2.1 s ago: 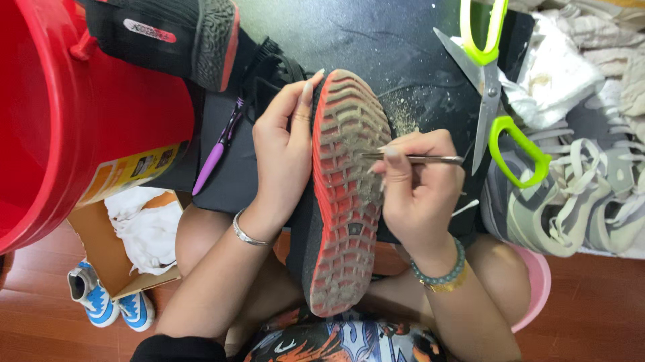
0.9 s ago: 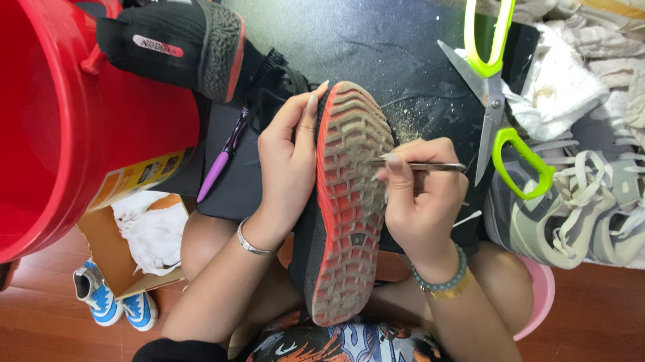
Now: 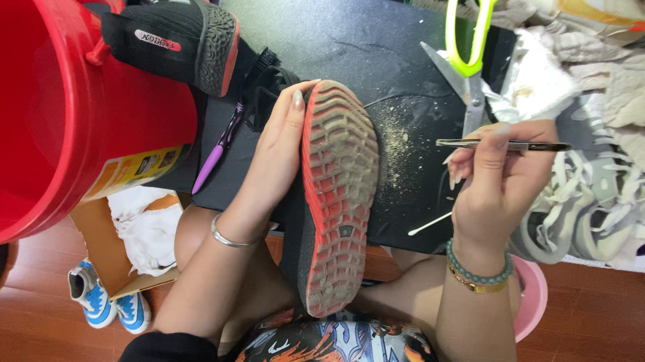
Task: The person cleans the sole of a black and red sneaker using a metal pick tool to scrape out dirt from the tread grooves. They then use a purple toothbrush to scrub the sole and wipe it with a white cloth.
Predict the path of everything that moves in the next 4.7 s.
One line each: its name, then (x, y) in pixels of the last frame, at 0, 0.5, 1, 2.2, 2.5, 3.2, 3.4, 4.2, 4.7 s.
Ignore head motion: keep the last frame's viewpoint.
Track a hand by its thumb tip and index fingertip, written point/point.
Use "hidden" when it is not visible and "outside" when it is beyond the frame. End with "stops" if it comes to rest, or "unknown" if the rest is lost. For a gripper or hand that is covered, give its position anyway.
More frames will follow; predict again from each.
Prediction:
black and red sneaker: (335, 196) (314, 196) (314, 190) (312, 193) (325, 178) (325, 173) (327, 172) (330, 171) (334, 170)
metal tweezers pick tool: (502, 145) (505, 154) (501, 161) (489, 156) (486, 151) (412, 146) (400, 143) (389, 150) (388, 153)
left hand: (298, 96)/(326, 89) (336, 84)/(338, 62) (341, 70)/(334, 55) (331, 76)/(329, 58) (309, 70)/(340, 66) (301, 72)/(317, 55) (305, 73)/(318, 51) (304, 76)/(318, 54) (305, 79)/(316, 56)
right hand: (496, 131)/(496, 143) (500, 140)/(497, 152) (497, 148)/(494, 161) (482, 142)/(484, 152) (477, 140)/(476, 153) (393, 137)/(405, 138) (378, 132)/(390, 141) (365, 142)/(381, 144) (364, 143)/(379, 141)

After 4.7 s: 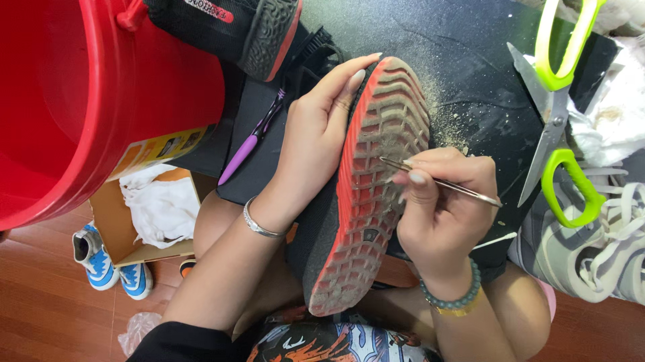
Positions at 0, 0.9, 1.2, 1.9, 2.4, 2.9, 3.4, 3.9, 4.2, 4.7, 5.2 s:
metal tweezers pick tool: (440, 181) (449, 181) (436, 180) (457, 159) (461, 158) (462, 154) (457, 156) (456, 160) (460, 154) stops
right hand: (415, 166)/(432, 165) (425, 167)/(439, 172) (411, 166)/(426, 171) (432, 143)/(446, 156) (441, 138)/(449, 151) (441, 140)/(453, 153) (435, 141)/(448, 152) (434, 143)/(447, 156) (440, 138)/(454, 152) (438, 139)/(451, 154) (437, 141)/(447, 154)

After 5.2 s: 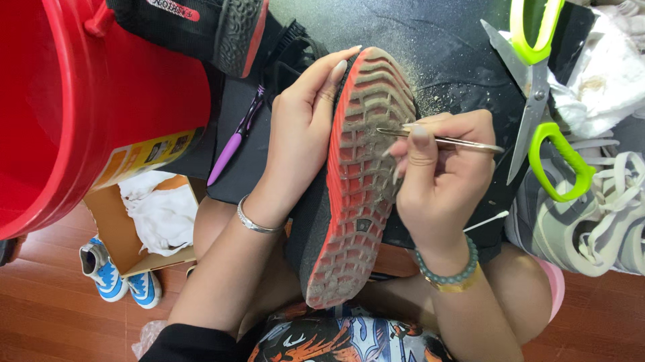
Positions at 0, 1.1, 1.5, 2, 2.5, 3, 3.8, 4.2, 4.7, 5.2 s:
black and red sneaker: (359, 176) (359, 177) (358, 179) (357, 178) (358, 178) (358, 177) (359, 178) (364, 178) (352, 228) (354, 241)
metal tweezers pick tool: (440, 140) (434, 141) (437, 138) (425, 143) (434, 145) (436, 143) (438, 148) (506, 144) (605, 183) (597, 198)
left hand: (343, 72)/(357, 47) (344, 70)/(358, 48) (344, 72)/(356, 50) (343, 71)/(356, 49) (344, 70)/(359, 46) (345, 67)/(358, 48) (345, 74)/(358, 50) (344, 72)/(359, 56) (379, 72)/(398, 42) (390, 65)/(405, 42)
right hand: (418, 128)/(430, 140) (405, 127)/(421, 138) (408, 123)/(422, 137) (396, 129)/(412, 137) (408, 129)/(425, 135) (410, 129)/(426, 138) (410, 132)/(425, 140) (493, 129)/(502, 143) (603, 168)/(593, 179) (598, 178)/(579, 189)

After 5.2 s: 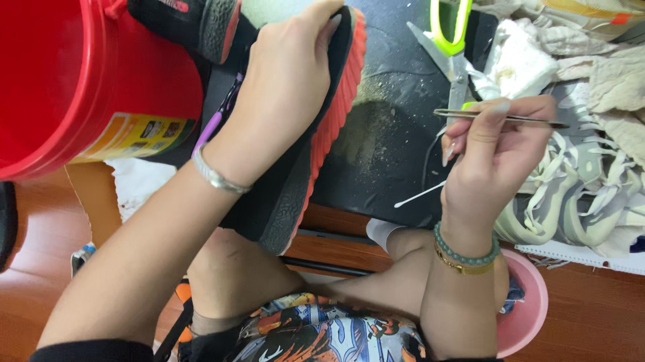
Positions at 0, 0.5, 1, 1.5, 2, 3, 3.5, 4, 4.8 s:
black and red sneaker: (302, 151) (304, 148) (287, 150) (243, 148) (204, 173) (249, 179) stops
metal tweezers pick tool: (500, 118) (496, 116) (484, 95) (416, 70) (406, 86) stops
purple toothbrush: (224, 109) (224, 109) (224, 109) (224, 109) (216, 139) (273, 77) (303, 103) (334, 116) (371, 133)
white cloth: (517, 62) (517, 62) (517, 62) (517, 62) (517, 62) (517, 62) (545, 44) outside (454, 91)
left hand: (328, 25)/(337, 7) (327, 36)/(344, 25) (286, 61)/(310, 47) (284, 73)/(298, 49) (238, 111)/(234, 76) (246, 106)/(232, 89) (272, 134)/(259, 118) (300, 152)/(289, 133) (340, 170)/(331, 156)
right hand: (497, 101)/(491, 120) (491, 102)/(491, 120) (458, 80)/(452, 88) (407, 91)/(409, 63) (275, 38)/(262, 18) (435, 28)/(435, 23) (579, 38)/(589, 54) outside (542, 115)/(509, 48)

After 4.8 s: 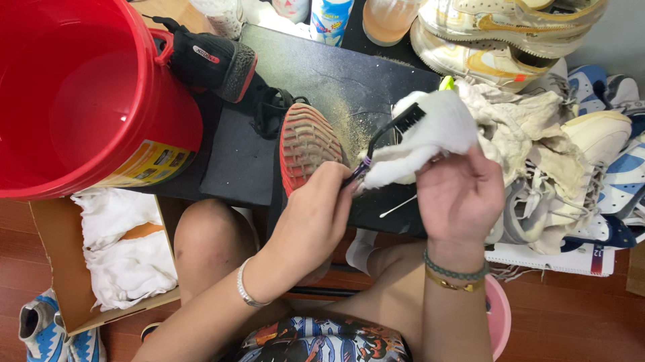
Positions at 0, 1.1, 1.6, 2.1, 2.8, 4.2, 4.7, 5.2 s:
black and red sneaker: (307, 166) (307, 166) (307, 166) (307, 166) (307, 166) (307, 166) (307, 166) (300, 186)
purple toothbrush: (366, 163) (435, 203) (429, 202) (427, 211) (431, 207) (432, 199) (406, 172) (348, 189)
white cloth: (428, 133) (448, 174) (450, 173) (460, 179) (469, 169) (498, 114) (448, 110) (448, 110)
left hand: (353, 186)/(348, 176) (425, 227)/(416, 221) (416, 228)/(411, 219) (416, 233)/(405, 230) (420, 229)/(411, 226) (417, 217)/(411, 219) (391, 191)/(393, 189) (263, 167)/(264, 171)
right hand: (482, 148)/(458, 108) (489, 159)/(480, 160) (492, 162)/(465, 164) (498, 166)/(470, 180) (480, 181)/(487, 156) (552, 108)/(560, 96) (384, 225)/(371, 214) (362, 226)/(355, 210)

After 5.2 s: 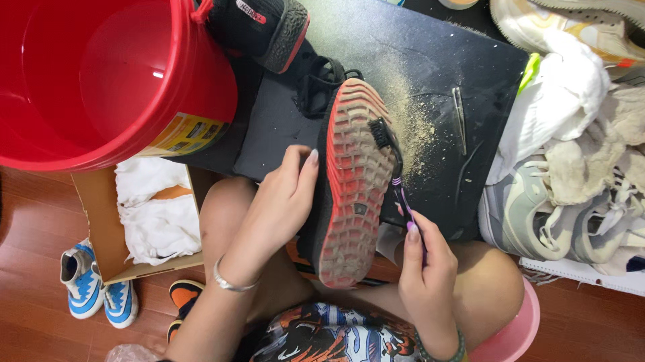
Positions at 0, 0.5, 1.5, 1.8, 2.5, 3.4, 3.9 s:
purple toothbrush: (397, 183) (391, 201) (405, 197) (393, 206) (397, 220) (400, 217) (394, 224)
left hand: (312, 157)/(310, 158) (327, 148)/(318, 170) (327, 142)/(329, 160) (327, 145)/(338, 147) (319, 144)/(325, 162) (318, 144)/(320, 163) (320, 144)/(318, 163)
right hand: (415, 231)/(407, 210) (400, 246)/(403, 215) (409, 238)/(413, 209) (407, 249)/(411, 216) (401, 264)/(408, 236) (405, 262)/(410, 236) (408, 259)/(412, 231)

